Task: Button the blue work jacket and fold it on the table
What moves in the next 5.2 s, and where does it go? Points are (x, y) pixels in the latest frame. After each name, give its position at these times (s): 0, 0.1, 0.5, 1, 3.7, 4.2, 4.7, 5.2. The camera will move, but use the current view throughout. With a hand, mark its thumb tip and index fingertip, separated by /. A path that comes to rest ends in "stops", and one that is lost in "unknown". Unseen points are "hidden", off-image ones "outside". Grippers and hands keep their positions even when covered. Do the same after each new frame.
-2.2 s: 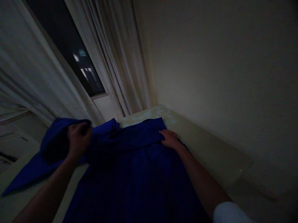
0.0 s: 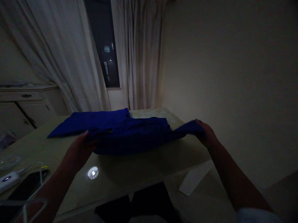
blue work jacket: (137, 136) (140, 123) (138, 131) (163, 147) (167, 115) stops
blue work jacket with green stripes: hidden hidden hidden hidden (131, 140) (137, 128) (145, 154) (140, 146)
left hand: (89, 134)/(95, 134) (95, 118)/(101, 118) (106, 142)/(103, 146) (156, 210)/(160, 206) unknown

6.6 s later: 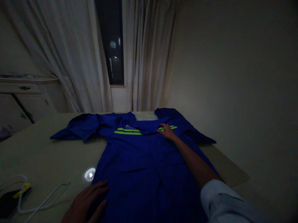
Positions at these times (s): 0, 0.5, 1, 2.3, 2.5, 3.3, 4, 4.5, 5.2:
blue work jacket with green stripes: (151, 161) (150, 159) (152, 164) (152, 168) (153, 169) (154, 171) (154, 170) (154, 175) (152, 176)
left hand: (103, 203)/(108, 188) (104, 200)/(109, 188) (103, 201)/(107, 189) (154, 148)/(155, 147) (155, 148)/(156, 147) (157, 148)/(159, 147) (162, 160)/(156, 164) (165, 167)/(159, 172) (167, 161)/(163, 167)
right hand: (162, 127)/(164, 125) (149, 111)/(149, 107) (163, 148)/(161, 144) (156, 151)/(156, 153) (157, 150)/(158, 152) (158, 150)/(158, 153) (163, 180)/(163, 176) (164, 180)/(163, 178) (166, 170)/(164, 172)

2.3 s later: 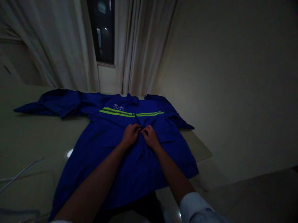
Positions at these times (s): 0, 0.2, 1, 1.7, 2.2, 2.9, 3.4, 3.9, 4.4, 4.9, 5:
blue work jacket with green stripes: (135, 146) (136, 146) (136, 147) (137, 146) (136, 150) (134, 151) (133, 154) (132, 143) (136, 149) (135, 138) (135, 139)
left hand: (139, 128)/(140, 128) (140, 128)/(141, 127) (142, 128)/(144, 128) (145, 138)/(139, 142) (147, 144)/(141, 148) (149, 139)/(145, 144) (153, 140)/(150, 143) (154, 134)/(153, 137) (150, 136)/(148, 137) (142, 156)/(142, 152) (142, 156)/(143, 152)
right hand: (141, 131)/(140, 132) (141, 131)/(142, 132) (143, 130)/(142, 132) (144, 154)/(144, 151) (144, 154)/(143, 153) (147, 146)/(145, 148) (149, 147)/(147, 148) (151, 145)/(152, 146) (158, 147)/(158, 143) (150, 148)/(148, 148) (151, 147)/(149, 148)

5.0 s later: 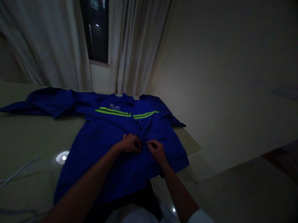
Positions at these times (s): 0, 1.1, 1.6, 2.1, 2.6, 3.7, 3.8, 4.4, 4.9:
left hand: (139, 152)/(140, 149) (140, 149)/(144, 146) (139, 147)/(139, 147) (142, 148)/(139, 149) (139, 150)/(140, 147) (139, 148)/(140, 147) (139, 150)/(141, 148) (137, 138)/(136, 140) (134, 133)/(136, 133)
right hand: (148, 144)/(146, 144) (143, 148)/(143, 148) (142, 147)/(142, 146) (143, 147)/(143, 147) (142, 148)/(142, 149) (145, 148)/(142, 147) (147, 143)/(144, 141) (139, 134)/(138, 132) (140, 133)/(138, 132)

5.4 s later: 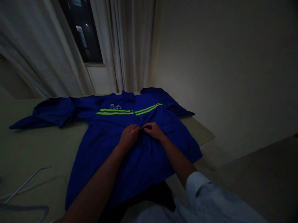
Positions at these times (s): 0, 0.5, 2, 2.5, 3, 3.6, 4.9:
right hand: (144, 129)/(141, 129) (144, 128)/(140, 127) (141, 129)/(141, 127) (141, 128)/(141, 128) (141, 126)/(141, 127) (141, 127)/(140, 128) (144, 126)/(140, 122)

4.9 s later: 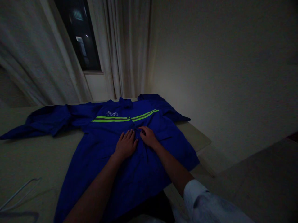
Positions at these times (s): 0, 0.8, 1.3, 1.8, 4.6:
blue work jacket with green stripes: (137, 146) (129, 137) (129, 136) (129, 133) (137, 139)
left hand: (137, 140)/(136, 132) (135, 140)/(137, 128) (142, 136)/(139, 132) (141, 136)/(139, 132) (96, 75)/(100, 77)
right hand: (141, 133)/(137, 129) (130, 110)/(131, 111) (129, 103)/(132, 98) (131, 102)/(131, 99) (152, 115)/(151, 115)

